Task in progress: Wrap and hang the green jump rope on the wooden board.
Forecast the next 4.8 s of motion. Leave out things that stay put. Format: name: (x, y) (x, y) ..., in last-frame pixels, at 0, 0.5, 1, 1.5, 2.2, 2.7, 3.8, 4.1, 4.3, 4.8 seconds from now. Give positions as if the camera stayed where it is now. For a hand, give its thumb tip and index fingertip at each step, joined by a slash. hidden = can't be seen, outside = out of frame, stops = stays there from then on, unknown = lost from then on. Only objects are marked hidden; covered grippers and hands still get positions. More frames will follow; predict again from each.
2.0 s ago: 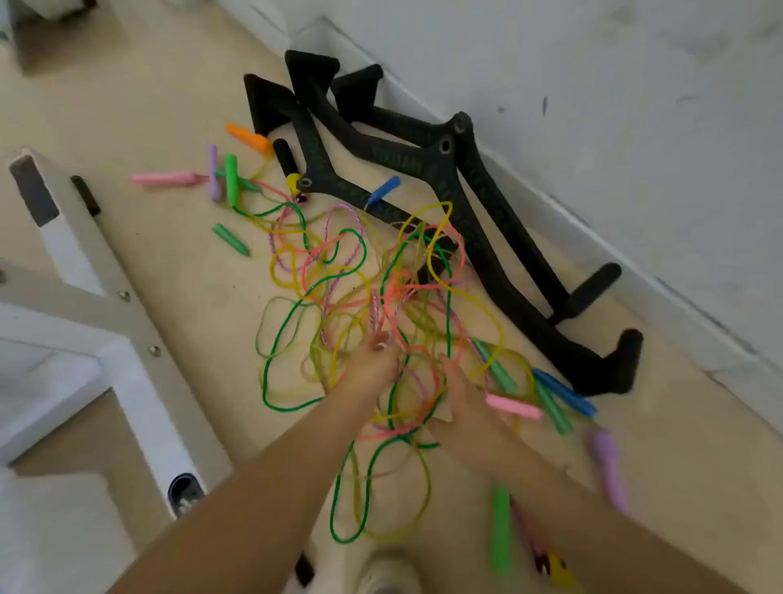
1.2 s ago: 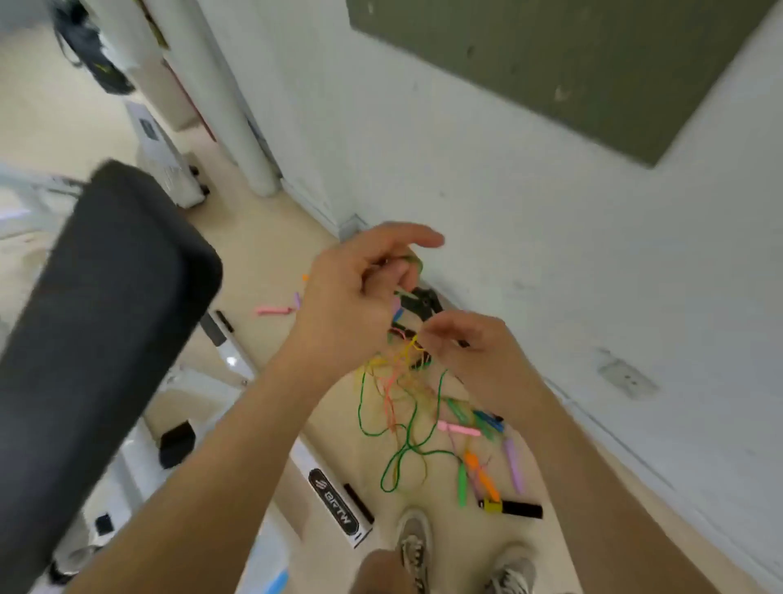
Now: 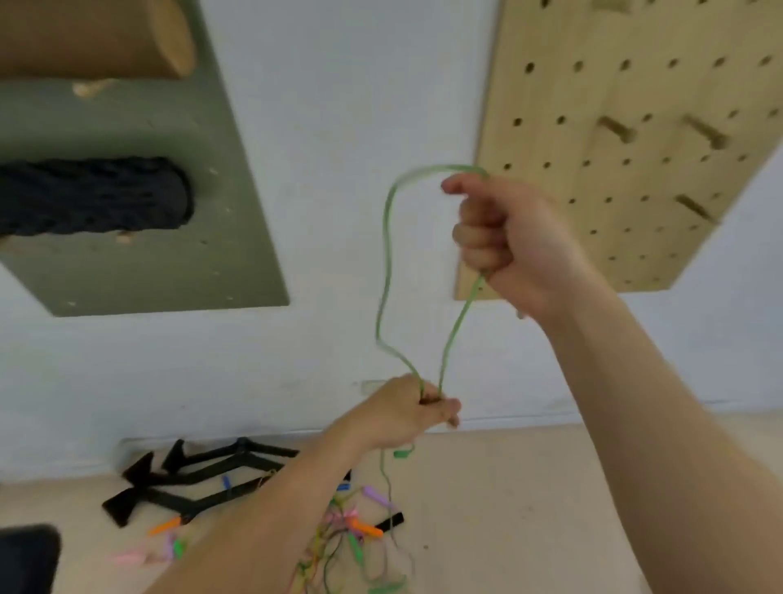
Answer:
light green jump rope: (428, 355) (636, 269) (659, 314) (646, 290) (555, 270) (579, 292) (722, 248) (719, 258) (711, 258) (722, 283)
left hand: (460, 406)/(456, 421) (655, 137)/(680, 154) (579, 193)/(567, 205) (609, 301)/(620, 312) (494, 124)/(501, 115) (578, 276)/(579, 284) (733, 203)/(723, 226) (722, 211)/(709, 233) (720, 211)/(708, 229) (742, 255)/(742, 256)
right hand: (465, 190)/(458, 190) (625, 330)/(544, 356) (684, 301)/(675, 318) (686, 222)/(649, 238) (578, 303)/(578, 324) (599, 215)/(589, 219) (714, 239)/(702, 244) (713, 232)/(699, 248) (728, 234)/(704, 256) (728, 207)/(727, 201)

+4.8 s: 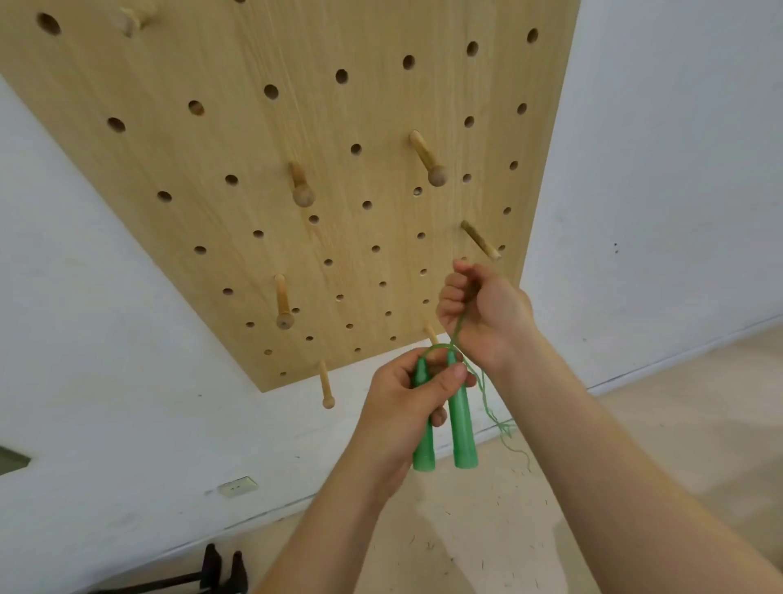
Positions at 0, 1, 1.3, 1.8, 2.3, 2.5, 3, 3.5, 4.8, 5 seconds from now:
light green jump rope: (450, 404) (417, 387) (413, 357) (415, 340) (398, 371) (387, 351) (389, 285) (391, 301) (374, 297) (381, 272)
left hand: (459, 364)/(462, 362) (412, 333)/(404, 369) (387, 290)/(421, 328) (367, 419)/(389, 398) (403, 377)/(395, 352) (412, 334)/(400, 329) (381, 296)/(385, 303) (359, 353)/(369, 351) (384, 258)/(364, 304) (374, 287)/(380, 287)
right hand: (461, 269)/(449, 267) (396, 385)/(402, 402) (408, 357)/(395, 376) (419, 366)/(433, 361) (377, 376)/(413, 385) (386, 364)/(423, 370) (393, 299)/(424, 316) (388, 321)/(425, 320) (360, 319)/(415, 325) (374, 284)/(404, 314)

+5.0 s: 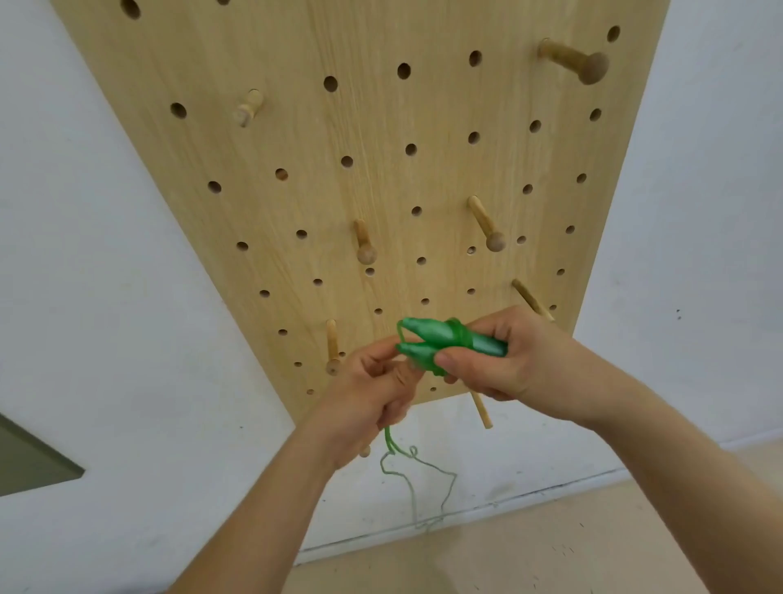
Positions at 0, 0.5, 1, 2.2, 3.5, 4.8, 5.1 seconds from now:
light green jump rope: (443, 343) (427, 366) (400, 393) (414, 352) (405, 429) (403, 343) (403, 344)
left hand: (435, 357)/(440, 355) (414, 382)/(414, 390) (337, 450)/(365, 435) (400, 356)/(414, 356) (422, 403)/(387, 410) (388, 387)/(388, 389) (388, 386)/(391, 394)
right hand: (438, 358)/(463, 386) (414, 383)/(447, 401) (393, 409)/(432, 407) (441, 312)/(431, 355) (395, 357)/(425, 393) (420, 339)/(414, 343) (423, 336)/(418, 341)

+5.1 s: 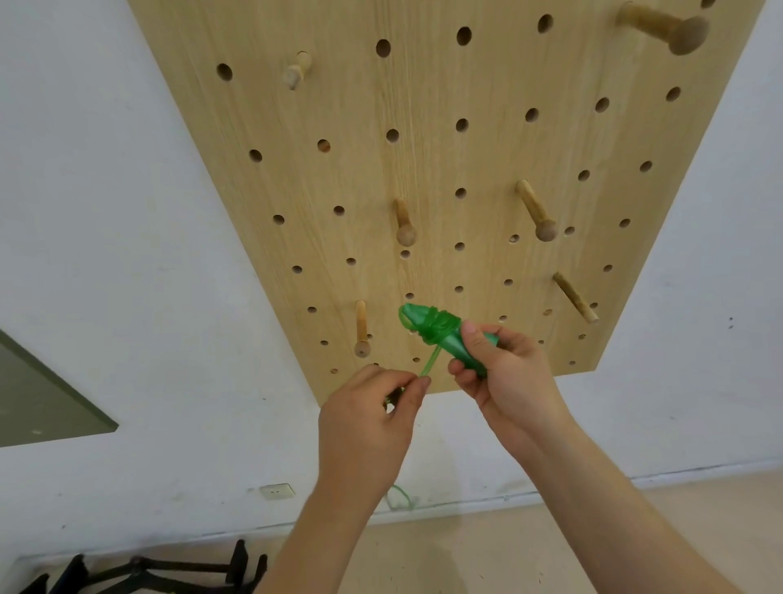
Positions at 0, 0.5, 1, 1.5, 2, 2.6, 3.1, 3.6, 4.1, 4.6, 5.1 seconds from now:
light green jump rope: (440, 332) (432, 341) (410, 396) (416, 349) (427, 347) (430, 381) (426, 327) (439, 352) (430, 399) (437, 329) (447, 355)
left hand: (422, 374)/(425, 382) (417, 381)/(409, 392) (436, 369)/(430, 366) (410, 348)/(428, 356) (445, 381)/(431, 397) (435, 355)/(422, 361) (432, 347)/(445, 354) (438, 380)/(415, 397) (445, 352)/(440, 349) (434, 346)/(449, 358) (415, 404)/(420, 403)
right hand: (462, 325)/(456, 331) (439, 336)/(444, 328) (431, 375)/(418, 370) (445, 342)/(433, 328) (440, 351)/(441, 336) (451, 358)/(425, 321) (461, 321)/(447, 308) (443, 347)/(439, 320) (440, 353)/(420, 347) (476, 317)/(461, 302) (455, 349)/(453, 327)

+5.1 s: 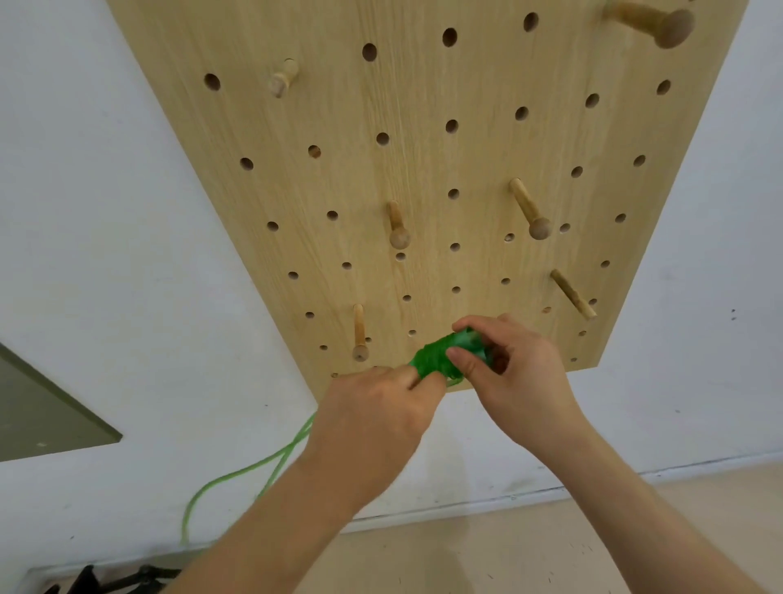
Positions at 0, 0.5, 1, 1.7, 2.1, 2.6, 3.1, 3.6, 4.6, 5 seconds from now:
light green jump rope: (443, 358) (436, 412) (436, 342) (450, 364) (452, 390) (442, 344) (442, 359) (456, 383) (434, 382) (427, 385)
left hand: (412, 408)/(417, 406) (438, 382)/(439, 373) (430, 359)/(443, 363) (425, 372)/(412, 387) (431, 359)/(434, 345) (452, 350)/(449, 352) (441, 363)/(454, 357) (444, 392)/(457, 367) (406, 341)/(414, 372) (378, 367)/(391, 362)
right hand: (451, 351)/(448, 329) (456, 372)/(434, 360) (477, 338)/(459, 323) (463, 356)/(451, 336) (479, 356)/(462, 344) (472, 351)/(471, 337) (429, 382)/(424, 327) (451, 380)/(421, 363) (429, 385)/(401, 357) (425, 394)/(394, 360)

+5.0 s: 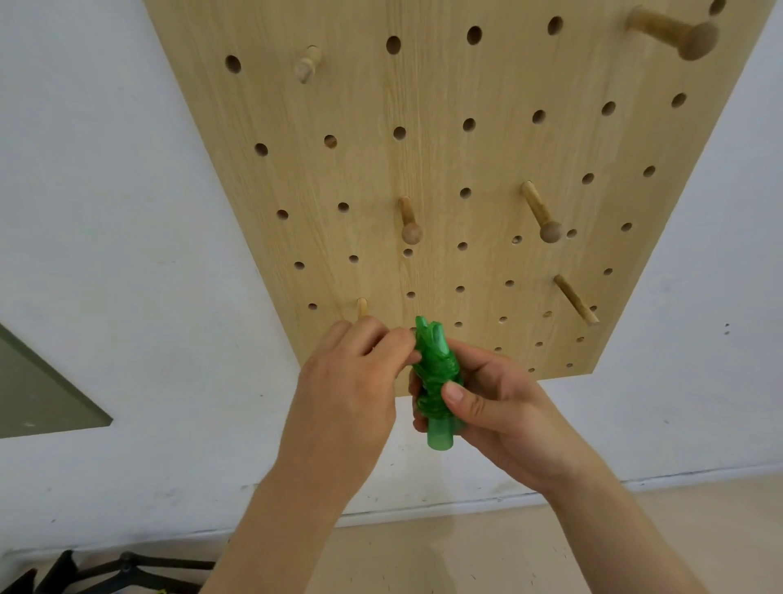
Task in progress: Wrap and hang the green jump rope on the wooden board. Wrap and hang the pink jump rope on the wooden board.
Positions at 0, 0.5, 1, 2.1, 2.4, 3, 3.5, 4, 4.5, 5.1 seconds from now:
light green jump rope: (437, 380) (432, 379) (434, 377) (277, 415) (191, 361) (303, 146) (315, 136) (320, 139) (292, 130) hidden
left hand: (387, 360)/(402, 355) (390, 344)/(407, 338) (410, 359)/(407, 362) (286, 291)/(284, 308) (214, 229)/(226, 255) (287, 45)/(287, 30) (303, 28)/(306, 36) (319, 107)/(310, 35) (219, 258)/(237, 246) outside
right hand: (436, 387)/(404, 353) (422, 398)/(404, 351) (435, 398)/(418, 341) (267, 346)/(286, 354) (215, 272)/(211, 296) (321, 85)/(303, 108) (323, 83)/(320, 84) (338, 95)/(331, 81) (240, 269)/(221, 267) (53, 583)/(62, 581)

